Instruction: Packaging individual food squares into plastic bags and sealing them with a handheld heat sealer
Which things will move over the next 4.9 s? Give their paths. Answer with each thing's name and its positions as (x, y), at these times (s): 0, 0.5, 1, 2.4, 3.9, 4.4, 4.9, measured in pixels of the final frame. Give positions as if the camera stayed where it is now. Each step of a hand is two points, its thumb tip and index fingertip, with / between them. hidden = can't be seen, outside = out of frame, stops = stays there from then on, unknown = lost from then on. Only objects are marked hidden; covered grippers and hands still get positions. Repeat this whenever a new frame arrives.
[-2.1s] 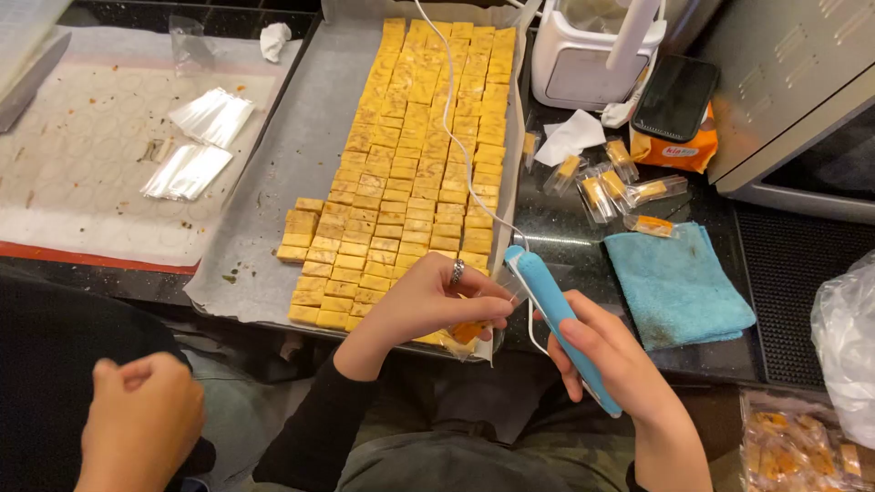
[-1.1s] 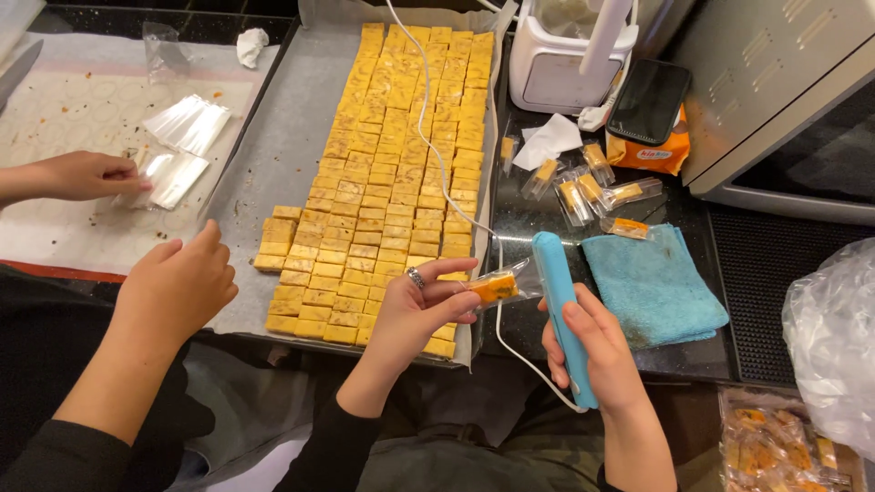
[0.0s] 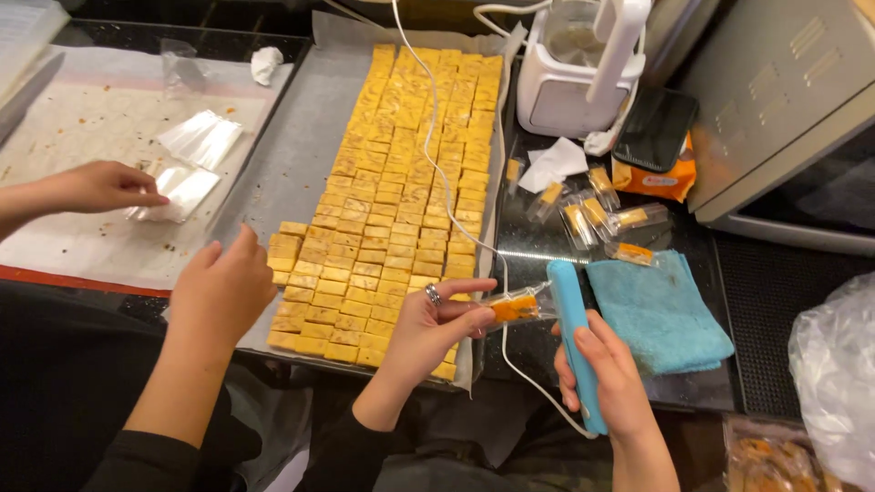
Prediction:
light blue handheld heat sealer: (577, 344) (608, 352) (648, 370) (676, 386) (632, 363) (630, 334) (643, 326)
food square in clear bag: (514, 306) (562, 311) (600, 305) (667, 280) stops
food square in clear bag: (576, 223) (576, 223) (576, 223) (576, 223) (542, 334) (544, 347) (543, 320)
left hand: (491, 313)/(496, 285) (534, 324)/(529, 292) (557, 310)/(551, 284) (609, 298)/(626, 257) (556, 322)/(559, 315) (568, 349)/(572, 309) (563, 328)/(554, 285)
right hand: (577, 329)/(554, 335) (614, 340)/(586, 340) (671, 361)/(610, 350) (700, 383)/(641, 367) (648, 367)/(598, 348) (624, 348)/(600, 323) (615, 338)/(606, 314)

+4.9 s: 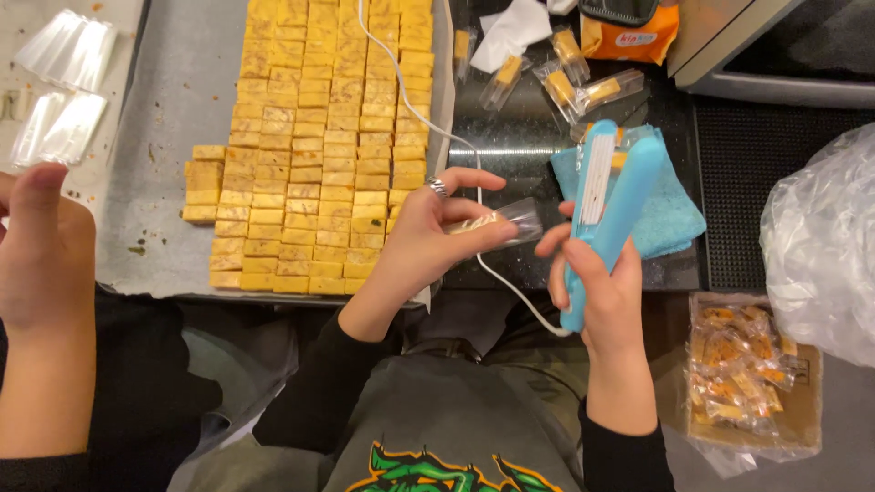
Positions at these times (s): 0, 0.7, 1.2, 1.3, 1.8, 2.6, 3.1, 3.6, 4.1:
light blue handheld heat sealer: (602, 219) (544, 257) (545, 259) (544, 257) (554, 241) (566, 243) (583, 242) (568, 243) (625, 266)
food square in clear bag: (489, 227) (477, 216) (479, 217) (478, 215) (492, 194) (504, 199) (502, 198) (509, 207) (621, 186)
left hand: (512, 233)/(502, 184) (500, 220)/(499, 175) (507, 227)/(506, 178) (508, 221)/(504, 177) (467, 200)/(466, 169) (470, 199)/(474, 170) (474, 207)/(470, 173) (485, 219)/(478, 183) (612, 187)/(617, 159)
right hand: (570, 236)/(564, 210) (558, 253)/(518, 247) (551, 249)/(524, 253) (552, 246)/(524, 250) (564, 227)/(533, 230) (576, 234)/(545, 235) (602, 235)/(552, 233) (581, 232)/(546, 237) (649, 269)/(597, 248)

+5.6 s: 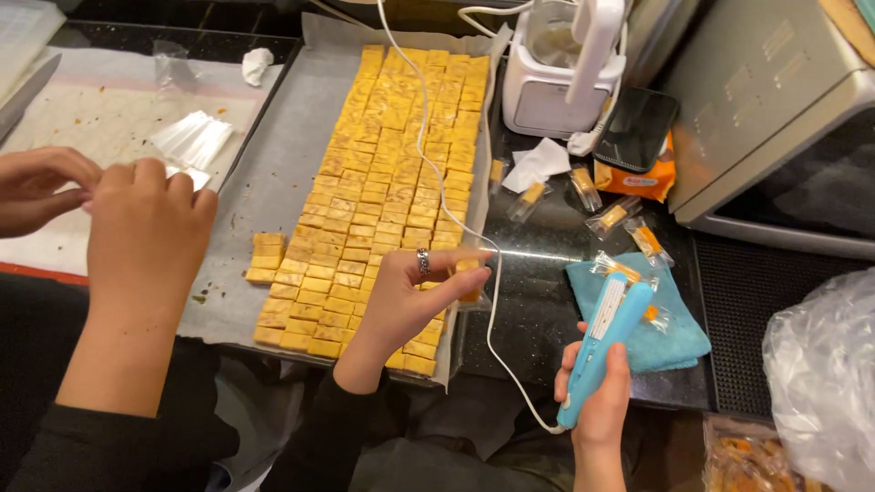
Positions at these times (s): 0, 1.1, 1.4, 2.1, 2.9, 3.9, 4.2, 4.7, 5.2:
light blue handheld heat sealer: (600, 344) (558, 342) (546, 353) (548, 361) (586, 346) (587, 343) (591, 347) (635, 364) (691, 392)
food square in clear bag: (470, 280) (469, 311) (481, 329) (486, 333) (524, 303) (527, 311) (534, 314) (552, 314) (600, 294)
left hand: (483, 274)/(491, 261) (485, 311)/(483, 265) (505, 345)/(498, 276) (508, 348)/(504, 276) (503, 313)/(499, 274) (504, 317)/(505, 288) (510, 318)/(507, 279) (541, 324)/(537, 297) (612, 309)/(615, 255)
right hand: (619, 346)/(580, 326) (569, 339)/(533, 324) (557, 351)/(526, 339) (554, 351)/(530, 353) (595, 338)/(568, 338) (597, 336)/(567, 336) (600, 339)/(570, 337) (664, 357)/(601, 344) (725, 399)/(663, 368)

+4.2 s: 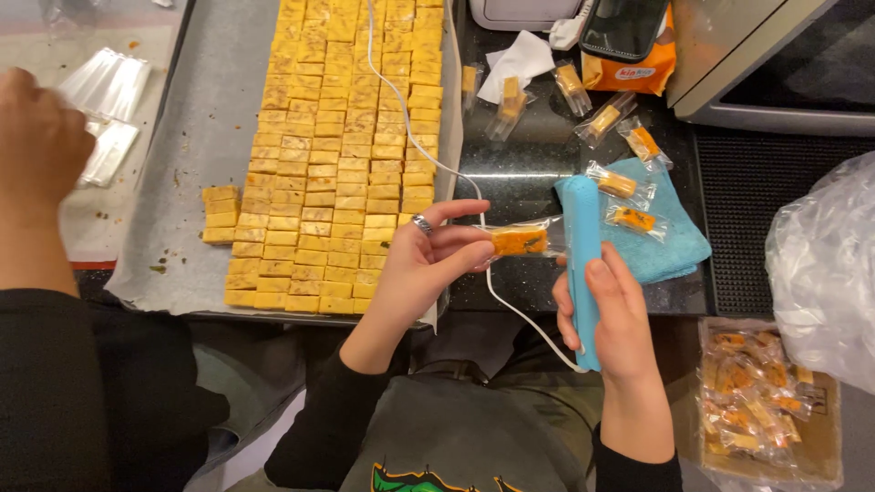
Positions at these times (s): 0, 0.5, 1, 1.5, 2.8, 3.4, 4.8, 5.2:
light blue handheld heat sealer: (584, 271) (632, 282) (691, 303) (659, 290) (658, 281) (628, 291) (553, 292) (550, 298)
food square in clear bag: (520, 242) (542, 238) (594, 210) (581, 219) stops
food square in clear bag: (510, 92) (510, 92) (510, 92) (516, 134) hidden (456, 214) (491, 263) (493, 266)
left hand: (491, 251)/(485, 206) (527, 252)/(522, 223) (606, 225)/(608, 163) (520, 190)/(522, 169) (104, 227)/(98, 233) (69, 169)/(72, 191) (283, 224)/(302, 172) (506, 279)/(503, 212)
right hand: (593, 261)/(561, 262) (664, 272)/(595, 265) (728, 307)/(662, 281) (685, 291)/(629, 269) (675, 287)/(632, 269) (639, 289)/(605, 268) (563, 279)/(539, 292) (554, 281)/(526, 287)

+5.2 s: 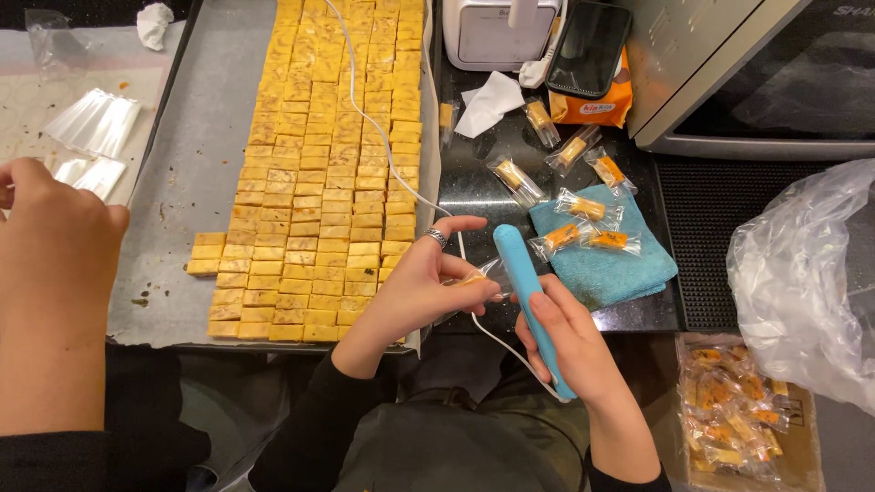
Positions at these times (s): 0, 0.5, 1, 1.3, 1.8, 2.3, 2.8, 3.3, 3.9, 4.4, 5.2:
light blue handheld heat sealer: (533, 310) (556, 289) (564, 291) (569, 292) (578, 294) (580, 307) (618, 316) (613, 315) (554, 304) (539, 311) (538, 309)
food square in clear bag: (477, 282) (495, 253) (509, 257) (516, 257) (526, 262) (512, 259) (593, 215) stops
food square in clear bag: (511, 176) (511, 176) (511, 176) (511, 176) (511, 176) (511, 176) (512, 189) (513, 202) (482, 275) (476, 301) (474, 306)
left hand: (490, 293)/(485, 230) (472, 259)/(468, 222) (482, 263)/(479, 222) (474, 249)/(489, 234) (482, 253)/(496, 235) (473, 252)/(484, 237) (524, 192)/(548, 162) (515, 197)/(517, 187) (496, 275)/(501, 263) (491, 303)/(499, 299) (493, 308)/(502, 299)
right hand: (536, 294)/(510, 301) (565, 276)/(535, 279) (574, 279)/(542, 282) (579, 280)/(548, 285) (590, 284)/(558, 286) (606, 298)/(550, 296) (647, 319)/(587, 299) (641, 316)/(581, 295) (572, 305)/(533, 292) (546, 304)/(523, 307) (544, 301)/(519, 305)

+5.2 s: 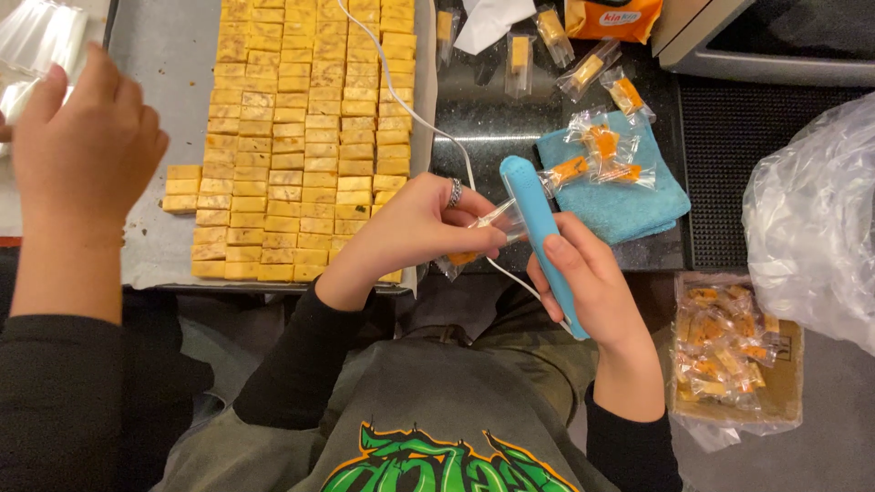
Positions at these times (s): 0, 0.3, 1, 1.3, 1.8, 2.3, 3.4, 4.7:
light blue handheld heat sealer: (543, 246) (541, 248) (572, 227) (574, 228) (575, 230) (587, 227) (645, 263) (550, 246)
food square in clear bag: (476, 242) (474, 243) (501, 200) (504, 201) (511, 202) (508, 197) (620, 226) (620, 226)
food square in clear bag: (587, 71) (587, 71) (587, 71) (587, 71) (587, 71) (587, 71) (596, 60) (486, 220)
left hand: (496, 244)/(505, 234) (497, 245)/(505, 236) (478, 209)/(478, 173) (479, 210)/(477, 175) (487, 209)/(477, 170) (482, 205)/(477, 172) (586, 92)/(582, 71) (487, 239)/(495, 229)
right hand: (550, 237)/(523, 241) (549, 237)/(522, 243) (583, 219)/(550, 224) (584, 220)/(551, 224) (585, 221)/(553, 225) (610, 218)/(555, 221) (679, 263)/(614, 236) (564, 246)/(529, 220)

